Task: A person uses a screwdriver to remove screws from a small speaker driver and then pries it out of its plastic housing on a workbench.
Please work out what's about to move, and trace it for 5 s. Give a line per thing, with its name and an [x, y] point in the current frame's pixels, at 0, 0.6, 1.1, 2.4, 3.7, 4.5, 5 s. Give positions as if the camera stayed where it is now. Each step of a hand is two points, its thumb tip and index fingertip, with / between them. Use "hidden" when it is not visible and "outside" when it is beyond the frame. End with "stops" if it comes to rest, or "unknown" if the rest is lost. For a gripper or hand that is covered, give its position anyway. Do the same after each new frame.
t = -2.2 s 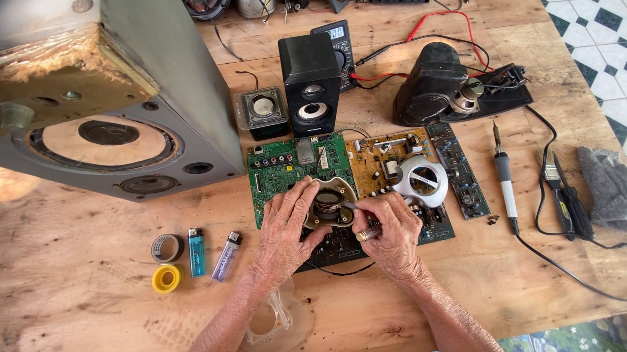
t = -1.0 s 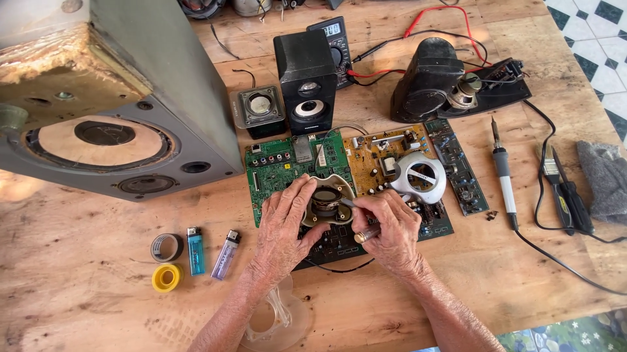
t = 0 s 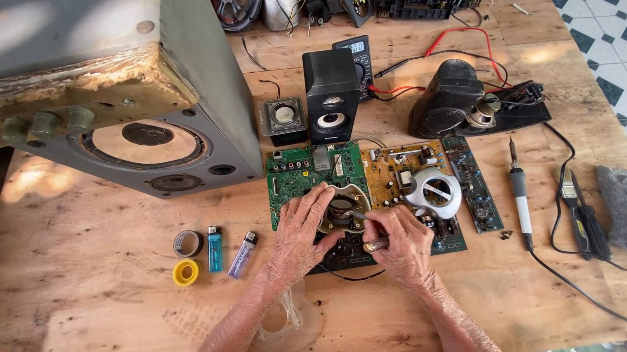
clear-handled screwdriver: [367, 232] [477, 249] [518, 207] [452, 265] [464, 263] [430, 249] [408, 227]
left hand: [344, 231]/[333, 189] [342, 232]/[328, 189] [347, 245]/[330, 193] [172, 248]/[160, 247] [261, 241]/[248, 224] [344, 229]/[325, 182] [352, 233]/[340, 179]
right hand: [370, 217]/[369, 217] [456, 208]/[453, 207] [531, 239]/[519, 216] [404, 246]/[411, 234] [486, 275]/[446, 231] [405, 264]/[407, 241] [386, 224]/[390, 217]

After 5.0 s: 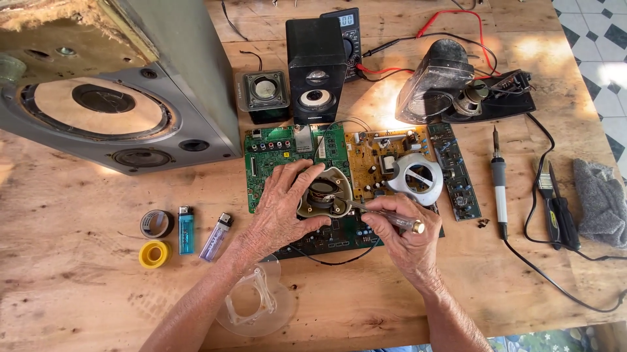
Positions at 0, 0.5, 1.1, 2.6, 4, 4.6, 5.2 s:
clear-handled screwdriver: [389, 216] [393, 218] [394, 217] [401, 202] [413, 209] [387, 213] [418, 203]
left hand: [331, 220]/[322, 164] [332, 220]/[324, 167] [331, 214]/[338, 178] [321, 210]/[323, 197] [317, 213]/[324, 197] [318, 214]/[329, 196] [329, 211]/[329, 193]
right hand: [367, 211]/[371, 205] [372, 209]/[373, 206] [372, 205]/[372, 207] [393, 191]/[388, 194] [425, 210]/[406, 204] [401, 213]/[390, 207] [429, 196]/[418, 195]

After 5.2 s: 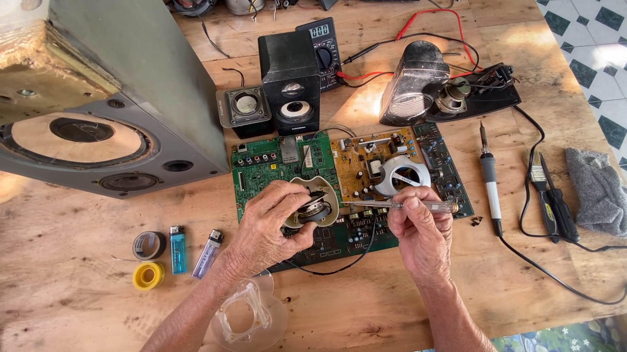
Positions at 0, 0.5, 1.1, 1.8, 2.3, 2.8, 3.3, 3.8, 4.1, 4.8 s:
clear-handled screwdriver: [402, 205] [397, 201] [399, 201] [394, 203] [401, 202] [412, 198] [456, 263] [439, 248] [424, 235] [424, 235]
small round speaker driver: [311, 207] [313, 208] [314, 205] [311, 205] [311, 205] [310, 204] [310, 200] [307, 203] [300, 203] [294, 199]
beige plastic speaker housing: [312, 202] [312, 204] [312, 204] [311, 203] [312, 202] [312, 201] [313, 201] [312, 200] [311, 201] [295, 203]
left hand: [312, 221]/[310, 203] [319, 221]/[313, 205] [311, 224]/[309, 209] [304, 218]/[304, 205] [304, 219]/[303, 201] [303, 222]/[297, 198] [308, 217]/[304, 198] [305, 218]/[303, 211] [299, 218]/[298, 213] [292, 206]/[298, 210]
right hand: [412, 198]/[401, 197] [409, 192]/[400, 192] [407, 191]/[400, 192] [401, 193]/[394, 193] [410, 189]/[402, 189] [405, 196]/[411, 189] [445, 271]/[445, 257] [419, 294]/[433, 259] [412, 266]/[420, 243] [294, 215]/[275, 167]

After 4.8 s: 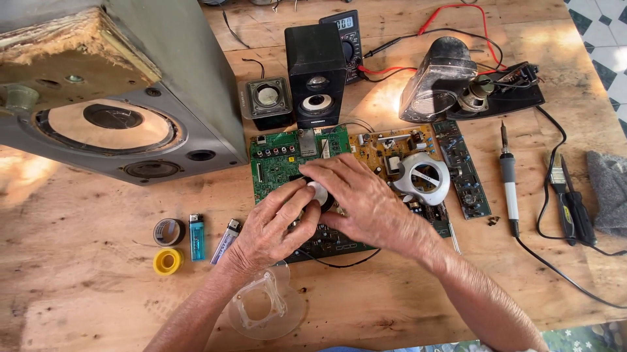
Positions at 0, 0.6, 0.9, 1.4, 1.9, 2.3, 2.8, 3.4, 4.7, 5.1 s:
small round speaker driver: [316, 195] [333, 180] [329, 189] [333, 186] [323, 191] [314, 214] [310, 225] [298, 233] [285, 265] [289, 252]
beige plastic speaker housing: [318, 198] [323, 195] [325, 195] [330, 194] [318, 200] [310, 214] [305, 225] [295, 233] [290, 256] [292, 245]
left hand: [315, 202]/[321, 205] [321, 231]/[311, 169] [317, 220]/[319, 169] [323, 221]/[332, 164] [320, 226]/[307, 159] [311, 243]/[298, 171] [324, 249]/[298, 184] [318, 264]/[291, 198] [302, 282]/[280, 224] [306, 270]/[280, 215]
right hand: [314, 210]/[300, 163] [326, 201]/[324, 154] [322, 204]/[319, 164] [321, 206]/[330, 163] [308, 213]/[322, 162] [304, 237]/[306, 189] [313, 247]/[301, 201] [297, 267]/[286, 206] [298, 204]/[304, 197] [322, 195]/[313, 177]

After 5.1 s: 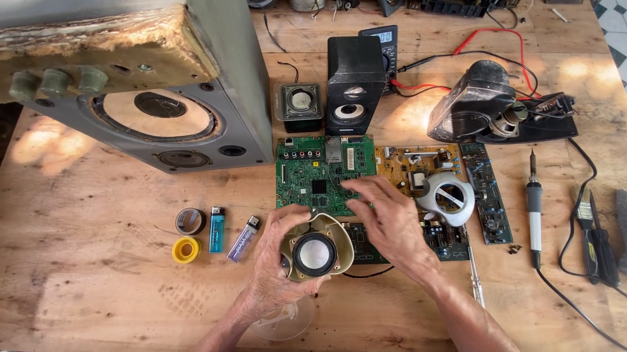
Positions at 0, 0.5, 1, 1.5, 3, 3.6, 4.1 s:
small round speaker driver: [315, 254] [323, 227] [312, 224] [296, 199] [312, 236] stops
beige plastic speaker housing: [317, 247] [325, 227] [314, 223] [298, 200] [309, 237] stops
clear plastic speaker faceplate: [276, 306] [276, 306] [276, 306] [270, 301] [305, 243] stops
left hand: [329, 274]/[310, 216] [320, 260]/[299, 197] [292, 223]/[304, 190] [279, 209]/[278, 181] [275, 209]/[305, 194] [258, 206]/[304, 198] [261, 213]/[304, 197]
right hand: [350, 201]/[343, 183] [349, 216]/[334, 201] [355, 213]/[344, 191] [294, 322]/[282, 291] [350, 224]/[326, 235] [341, 219]/[314, 226] [312, 283]/[311, 230]

